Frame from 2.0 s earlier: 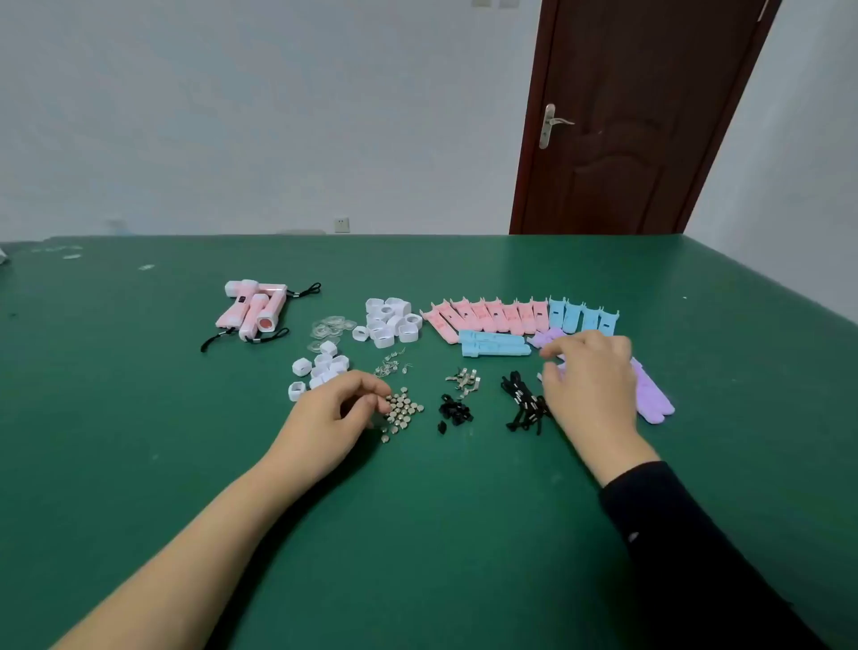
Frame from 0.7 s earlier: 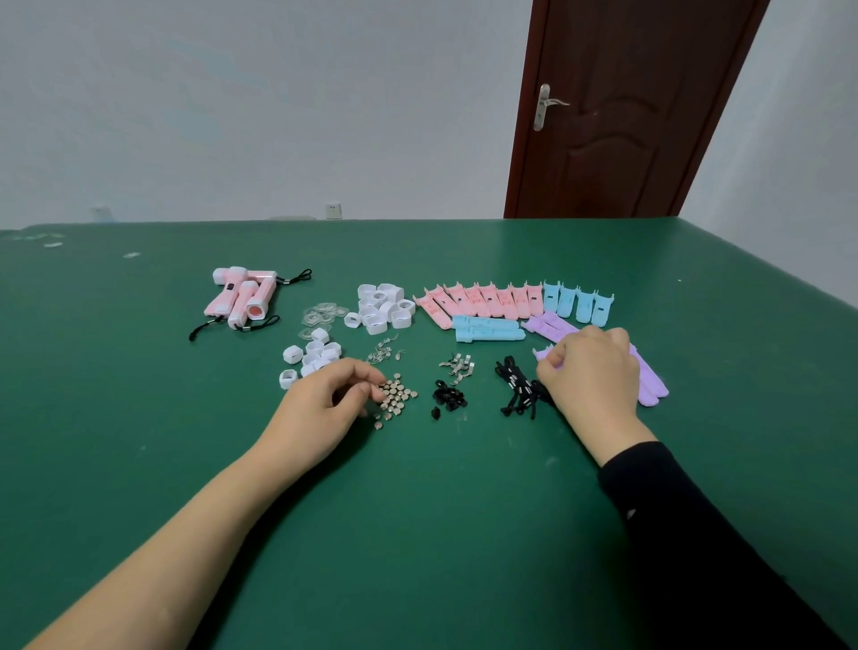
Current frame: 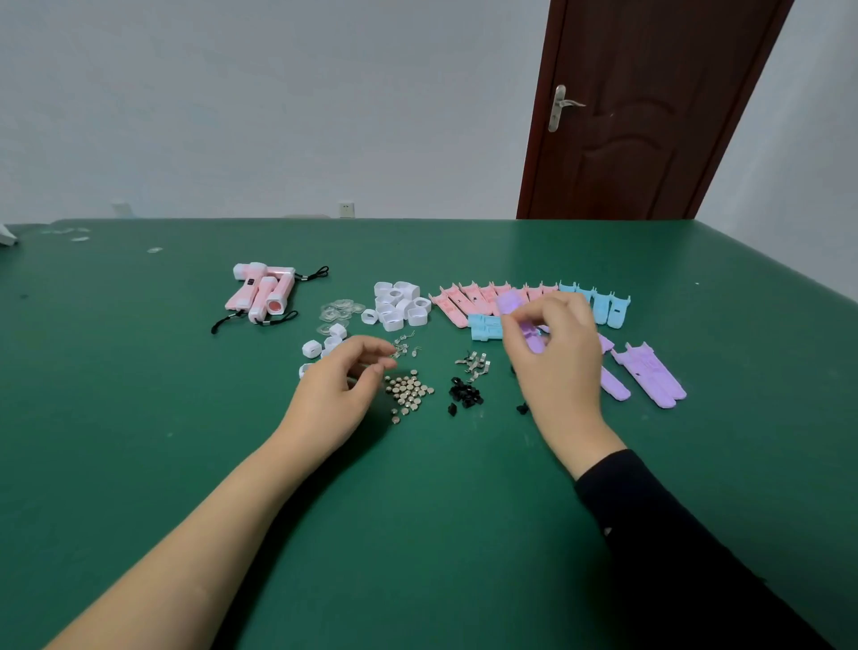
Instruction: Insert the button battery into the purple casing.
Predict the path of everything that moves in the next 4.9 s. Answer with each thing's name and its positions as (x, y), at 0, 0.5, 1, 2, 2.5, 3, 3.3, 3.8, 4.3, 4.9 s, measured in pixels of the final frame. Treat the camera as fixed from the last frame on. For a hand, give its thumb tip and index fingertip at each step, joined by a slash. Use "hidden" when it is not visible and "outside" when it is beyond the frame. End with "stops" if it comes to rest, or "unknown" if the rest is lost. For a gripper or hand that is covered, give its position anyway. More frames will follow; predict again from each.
purple casing half: (523, 323) (399, 328) (357, 368) (359, 378) (360, 382) (360, 386) (364, 389) (369, 391) (365, 381) (371, 386)
small clear LED bulb: hidden hidden hidden hidden (418, 321) (401, 349) (397, 352) (401, 351) stops
left hand: (377, 364)/(397, 353) (393, 317)/(411, 324) (350, 324)/(375, 331) (350, 336)/(378, 335) (347, 331)/(384, 339) (388, 343)/(393, 347) (391, 345)/(399, 350) (397, 348)/(404, 346) (396, 339)/(395, 338) (397, 340)/(401, 343)
right hand: (510, 322)/(510, 326) (390, 335)/(405, 343) (494, 321)/(487, 316) (408, 343)/(427, 355) (428, 316)/(421, 332) (417, 344)/(395, 344) (409, 345)/(388, 346) (410, 345)/(394, 338) (404, 341)/(400, 363) (409, 338)/(406, 358)

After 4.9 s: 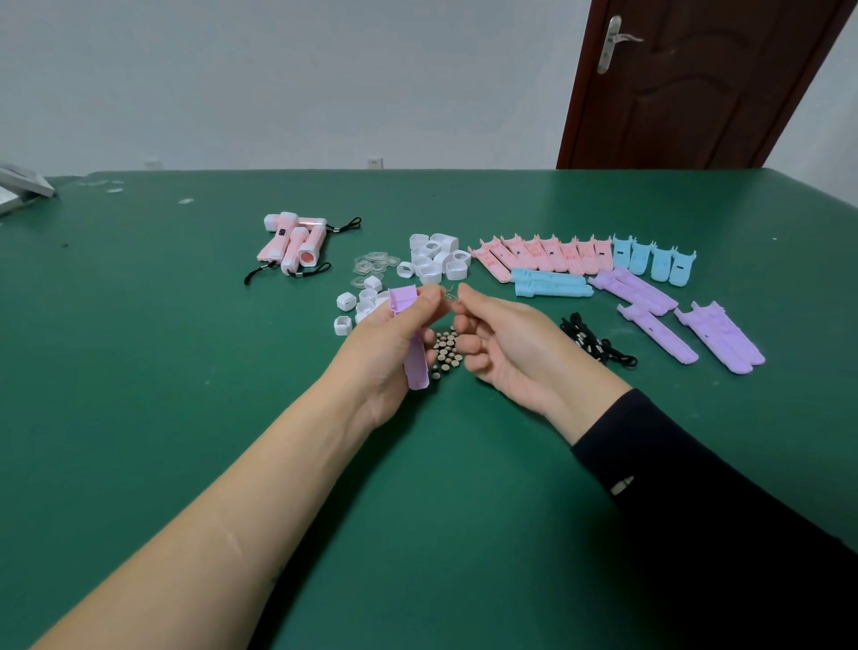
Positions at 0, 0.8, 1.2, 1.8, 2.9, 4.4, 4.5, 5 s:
purple casing half: (412, 339) (417, 348) (417, 351) (433, 341) stops
left hand: (440, 291)/(444, 294) (454, 302)/(459, 310) (453, 304)/(460, 312) (431, 285)/(467, 296) (442, 285)/(461, 277) (445, 287)/(465, 295) (446, 288)/(466, 297) (447, 292)/(462, 286)
right hand: (453, 289)/(450, 310) (456, 286)/(451, 304) (454, 287)/(453, 301) (435, 301)/(438, 316) (448, 287)/(452, 301) (436, 294)/(435, 308) stops

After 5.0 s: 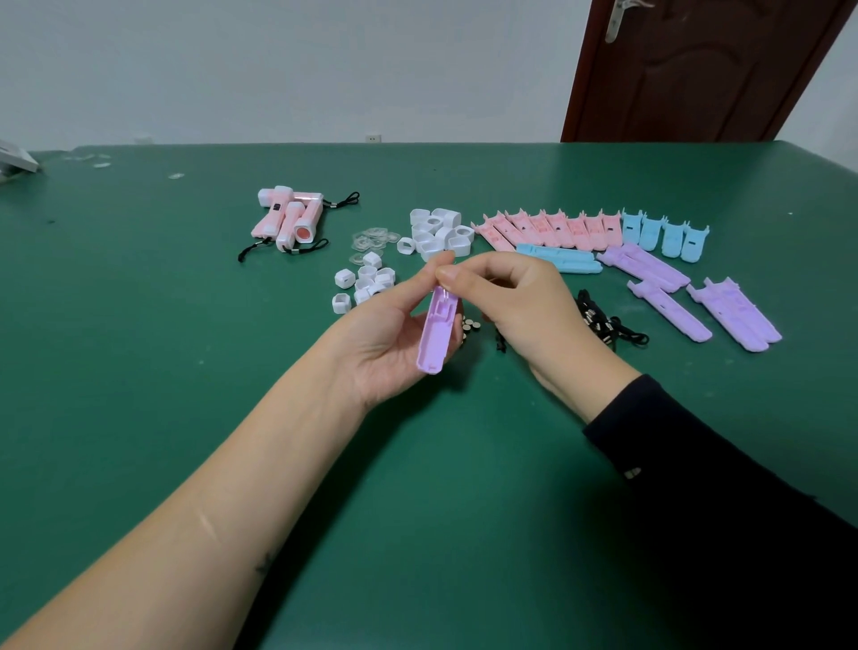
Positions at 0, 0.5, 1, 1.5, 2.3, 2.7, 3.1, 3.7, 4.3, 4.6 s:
purple casing half: (438, 323) (444, 322) (450, 321) (451, 327) (451, 312) (462, 311) (463, 307) (454, 307) (454, 313) (451, 314)
left hand: (451, 265)/(467, 260) (454, 267)/(466, 259) (454, 272)/(461, 262) (451, 276)/(459, 269) (427, 264)/(423, 262) (435, 266)/(433, 262) (439, 269)/(436, 261) (437, 273)/(428, 260) (434, 277)/(430, 263) (436, 277)/(434, 265)
right hand: (438, 273)/(440, 288) (438, 270)/(443, 284) (439, 271)/(462, 252) (437, 274)/(454, 260) (432, 290)/(435, 274) (439, 280)/(448, 289) (450, 277)/(449, 288) (465, 264)/(460, 264) (436, 290)/(427, 299) (435, 291)/(426, 300)

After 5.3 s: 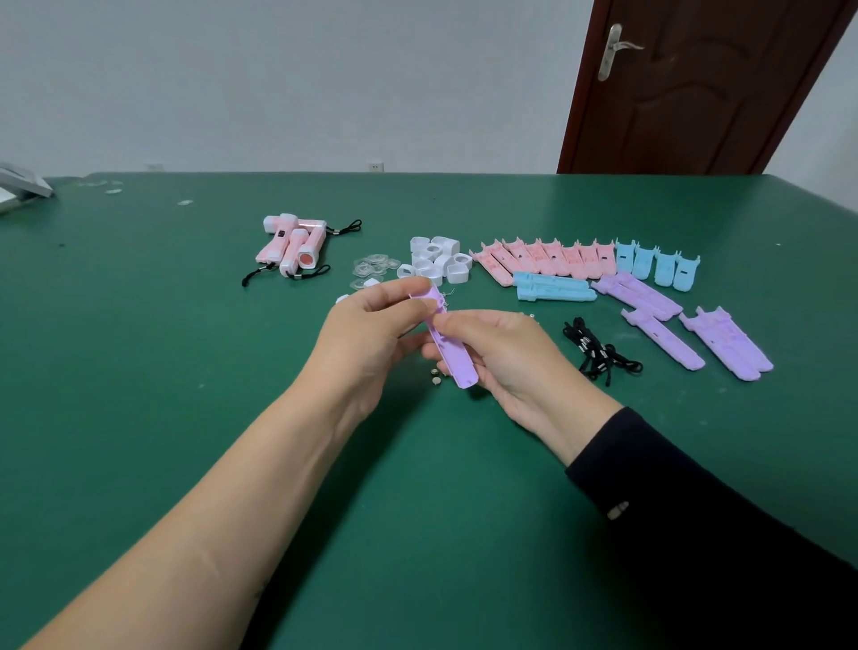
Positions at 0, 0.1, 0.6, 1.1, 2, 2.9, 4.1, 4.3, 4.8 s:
purple casing half: (449, 339) (449, 339) (447, 333) (446, 331) (447, 337) (448, 336) (434, 325) (377, 300) (340, 295)
left hand: (433, 307)/(432, 292) (434, 303)/(433, 288) (442, 297)/(448, 313) (443, 300)/(443, 311) (438, 303)/(442, 315) (445, 307)/(452, 315) (428, 285)/(445, 282) (371, 262)/(381, 268) (344, 256)/(352, 266)
right hand: (430, 322)/(425, 328) (432, 320)/(426, 328) (437, 316)/(425, 321) (435, 320)/(424, 326) (426, 326)/(423, 331) (431, 328)/(430, 329) (431, 308)/(418, 318) (491, 294)/(483, 285) (447, 359)/(444, 361)

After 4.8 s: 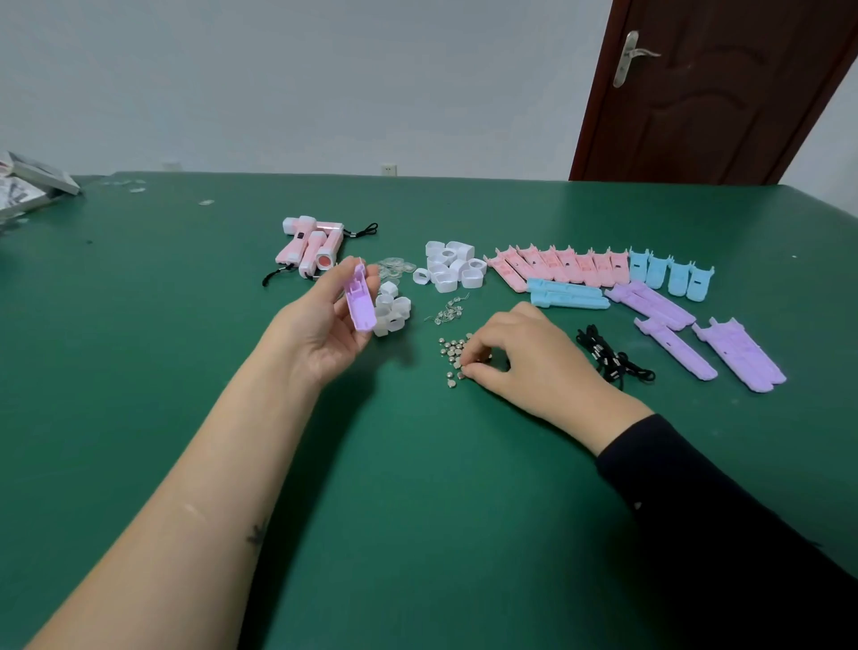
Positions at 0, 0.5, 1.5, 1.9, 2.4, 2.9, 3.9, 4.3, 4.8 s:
purple casing half: (359, 298) (381, 316) (419, 330) (442, 341) (427, 326) (421, 325) (446, 340) (450, 347) (452, 352)
silver button battery: hidden (463, 370) (464, 330) (465, 312) (485, 303) (487, 308) (455, 310) (448, 325) (445, 338)
left hand: (365, 261)/(372, 270) (391, 279)/(401, 286) (425, 289)/(431, 288) (447, 303)/(450, 299) (427, 287)/(433, 282) (420, 283)/(424, 276) (447, 302)/(451, 292) (452, 304)/(455, 296) (453, 312)/(456, 304)
right hand: (461, 363)/(459, 364) (462, 365)/(462, 365) (472, 324)/(467, 331) (465, 312)/(455, 318) (488, 299)/(481, 306) (489, 310)/(480, 303) (464, 311)/(459, 309) (452, 329)/(446, 327) (448, 338)/(441, 339)

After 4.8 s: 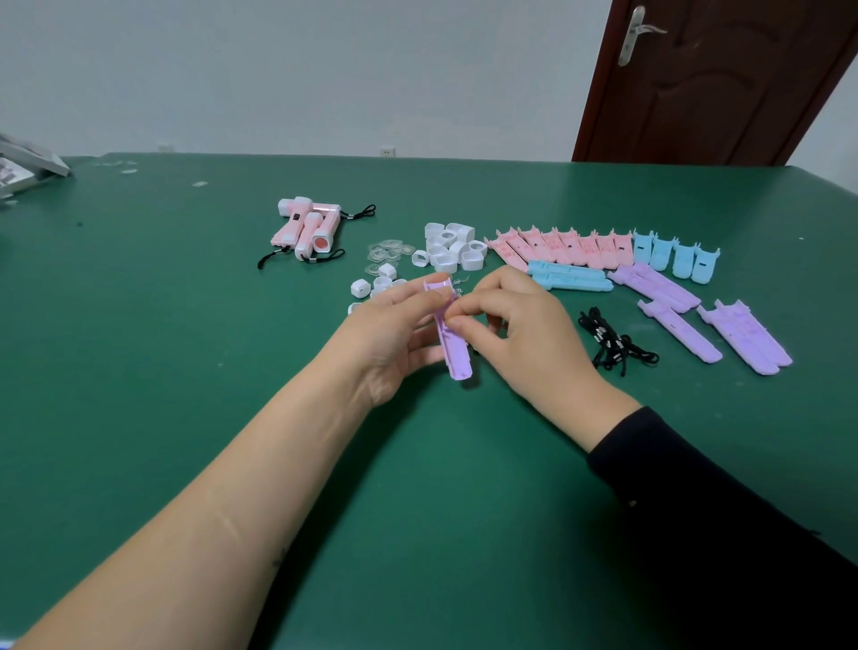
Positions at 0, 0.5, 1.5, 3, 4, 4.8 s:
purple casing half: (452, 334) (451, 325) (440, 317) (467, 323) (483, 309) (465, 297)
silver button battery: (445, 319) hidden hidden (471, 284) hidden (483, 273)
left hand: (454, 293)/(457, 284) (449, 286)/(452, 279) (435, 278)/(437, 274) (452, 291)/(455, 286) (466, 301)/(463, 302) (454, 292)/(449, 292)
right hand: (448, 319)/(441, 320) (455, 312)/(453, 314) (453, 312)/(434, 299) (477, 282)/(467, 283) (529, 270)/(521, 279) (490, 277)/(479, 264)

